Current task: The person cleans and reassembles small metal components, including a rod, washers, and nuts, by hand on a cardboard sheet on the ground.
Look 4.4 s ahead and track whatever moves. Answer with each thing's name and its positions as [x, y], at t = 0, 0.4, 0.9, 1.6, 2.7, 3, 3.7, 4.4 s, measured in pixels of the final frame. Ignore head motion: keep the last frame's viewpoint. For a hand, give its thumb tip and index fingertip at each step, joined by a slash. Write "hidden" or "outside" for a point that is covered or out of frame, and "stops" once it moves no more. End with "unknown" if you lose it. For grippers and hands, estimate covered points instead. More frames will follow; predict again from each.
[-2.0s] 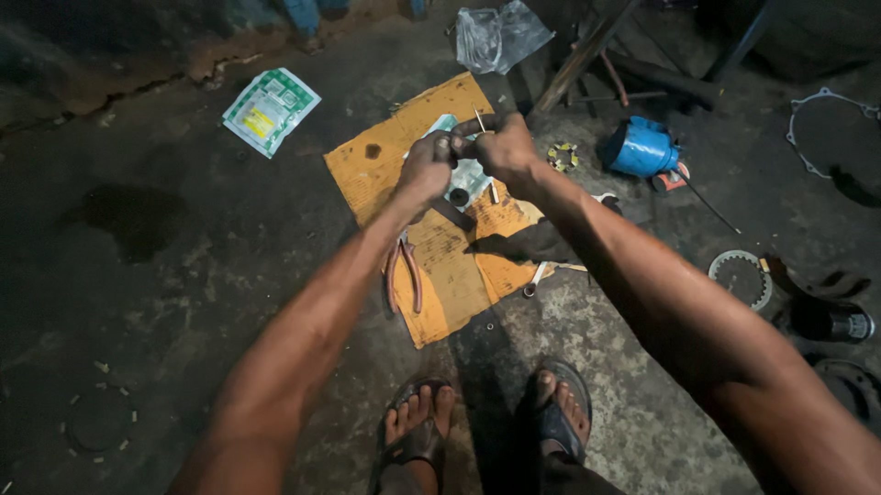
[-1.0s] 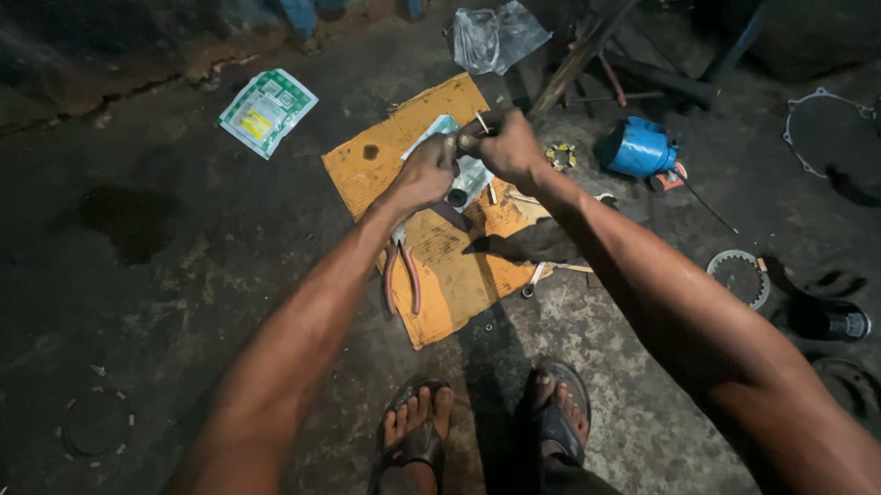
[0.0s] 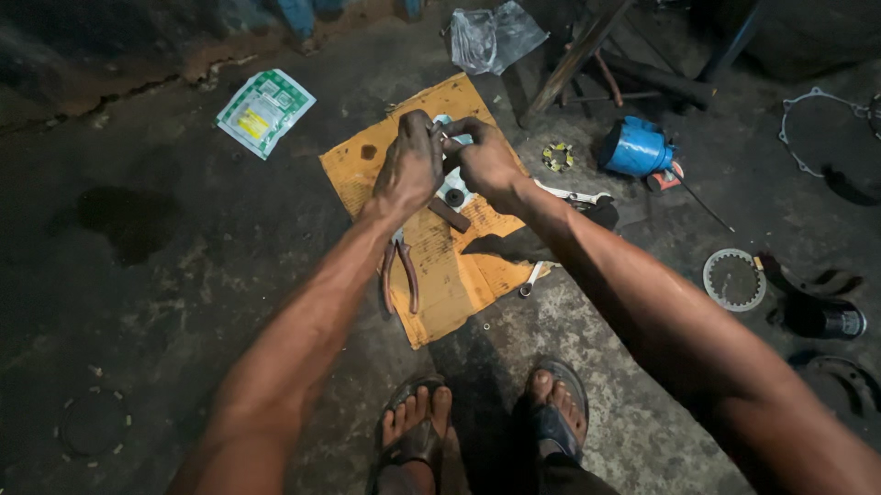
left hand: [435, 131]/[427, 130] [442, 125]/[427, 124] [451, 112]/[436, 112] [438, 99]/[450, 131] [452, 75]/[465, 98] [463, 61]/[475, 90] [453, 123]/[449, 120] [439, 133]/[445, 113]
right hand: [451, 149]/[449, 139] [467, 136]/[454, 139] [479, 130]/[462, 129] [486, 110]/[479, 109] [472, 92]/[490, 74] [485, 78]/[500, 79] [472, 126]/[469, 123] [478, 130]/[482, 126]

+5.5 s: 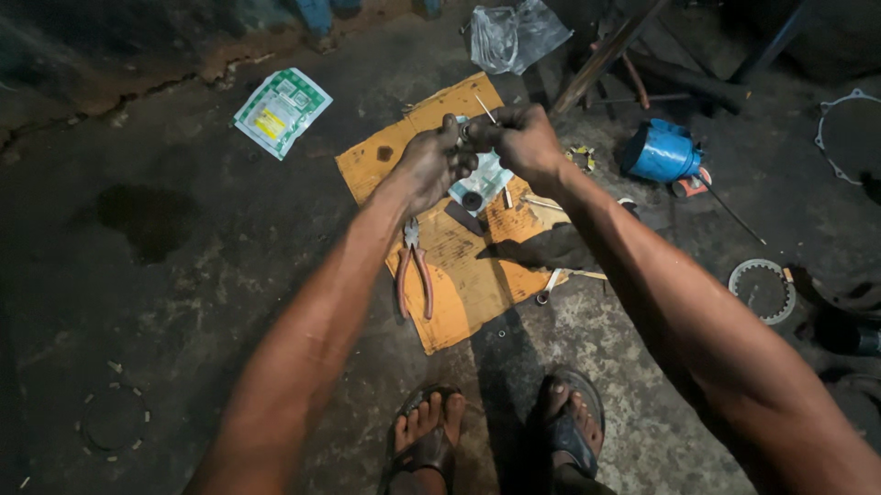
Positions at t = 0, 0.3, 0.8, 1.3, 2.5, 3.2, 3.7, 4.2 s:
thin metal rod: [486, 110] [485, 111] [482, 114] [481, 122] [480, 116] [477, 104] [457, 116] [457, 126]
left hand: [451, 117]/[476, 137] [451, 122]/[472, 139] [447, 125]/[477, 145] [467, 125]/[487, 145] [465, 115]/[481, 133] [454, 101]/[463, 117] [436, 94]/[442, 102] [450, 105]/[442, 107]
right hand: [480, 132]/[475, 131] [483, 132]/[477, 131] [478, 132]/[474, 131] [474, 139]/[481, 142] [472, 129]/[477, 111] [465, 119]/[467, 117] [470, 132]/[459, 130] [466, 129]/[459, 127]

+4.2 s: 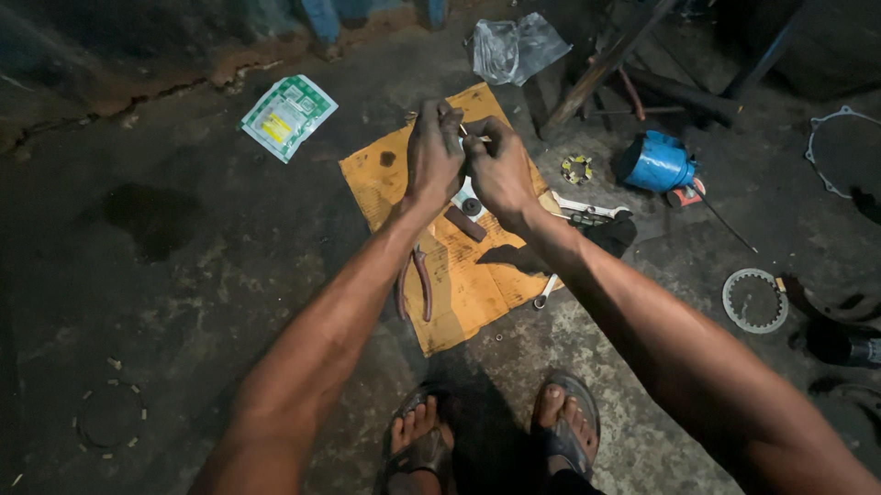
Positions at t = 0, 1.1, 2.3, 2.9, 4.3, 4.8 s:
thin metal rod: [463, 132] hidden [479, 125] [498, 127] hidden [530, 119]
small round metal bushing: hidden hidden [472, 131] [487, 135] [518, 163] [457, 155]
left hand: [456, 111]/[448, 113] [475, 107]/[452, 105] [465, 106]/[476, 139] [497, 107]/[486, 139] [541, 141]/[521, 169] [456, 136]/[472, 153]
right hand: [472, 135]/[464, 133] [482, 124]/[468, 128] [519, 115]/[527, 95] [539, 107]/[544, 88] [507, 89]/[491, 97] [520, 133]/[532, 139]

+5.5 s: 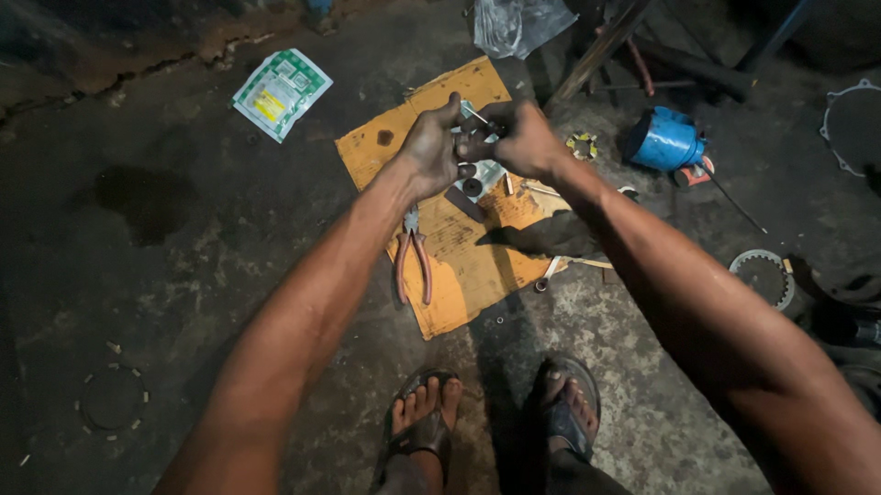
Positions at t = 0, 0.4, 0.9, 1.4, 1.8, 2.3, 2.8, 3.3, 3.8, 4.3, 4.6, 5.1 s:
thin metal rod: [478, 117] [479, 105] [472, 174] [492, 105] [494, 104] [502, 106] [485, 115] [487, 105] [485, 111] [498, 131] [480, 132] [476, 127]
black round rubber ring: [472, 187] [472, 187] [474, 185] [488, 130] [490, 126] [495, 132] [480, 137] hidden hidden hidden hidden hidden
left hand: [457, 95]/[474, 124] [455, 124]/[468, 133] [426, 117]/[438, 119] [473, 146]/[473, 138] [466, 153]/[475, 128] [475, 151]/[464, 134] [480, 161]/[474, 140] [483, 136]/[478, 150] [471, 142]/[466, 133] [444, 122]/[433, 118] [455, 132]/[442, 121] [460, 126]/[450, 121]
right hand: [471, 157]/[474, 135] [466, 134]/[472, 119] [471, 191]/[474, 183] [493, 119]/[481, 125] [496, 127]/[490, 126] [495, 135]/[495, 130] [481, 139]/[475, 130] [490, 134]/[483, 124] [478, 136]/[475, 122] [489, 140]/[488, 132] [475, 134]/[477, 132] [481, 130]/[479, 130]

